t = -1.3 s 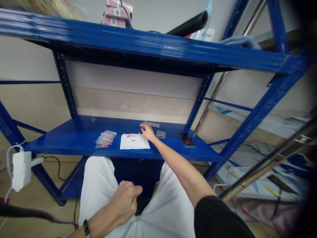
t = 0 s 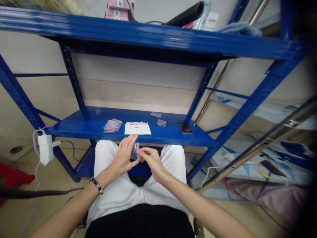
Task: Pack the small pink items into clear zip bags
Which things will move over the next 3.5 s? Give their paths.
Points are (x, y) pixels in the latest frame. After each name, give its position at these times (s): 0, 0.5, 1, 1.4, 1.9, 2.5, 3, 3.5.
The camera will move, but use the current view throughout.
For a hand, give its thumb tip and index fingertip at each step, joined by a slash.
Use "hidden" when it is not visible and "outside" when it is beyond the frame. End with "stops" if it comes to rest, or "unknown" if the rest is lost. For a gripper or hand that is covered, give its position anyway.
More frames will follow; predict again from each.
small clear zip bag: (135, 151) (135, 150) (135, 155) (133, 154) (131, 151) (129, 149) (125, 144) (124, 143)
small pink item: hidden hidden hidden hidden hidden hidden (139, 123) (131, 124)
left hand: (138, 155)/(139, 136) (135, 152)/(140, 147) (136, 158)/(141, 155) (136, 161)/(139, 160) (140, 169)/(144, 166) (134, 151)/(133, 152) (133, 145)/(130, 145) (132, 145)/(129, 145)
right hand: (138, 149)/(137, 152) (144, 152)/(140, 149) (142, 164)/(132, 161) (141, 167)/(132, 165) (139, 174)/(138, 175) (140, 133)/(136, 134) (140, 123)/(138, 123) (131, 125)/(131, 126)

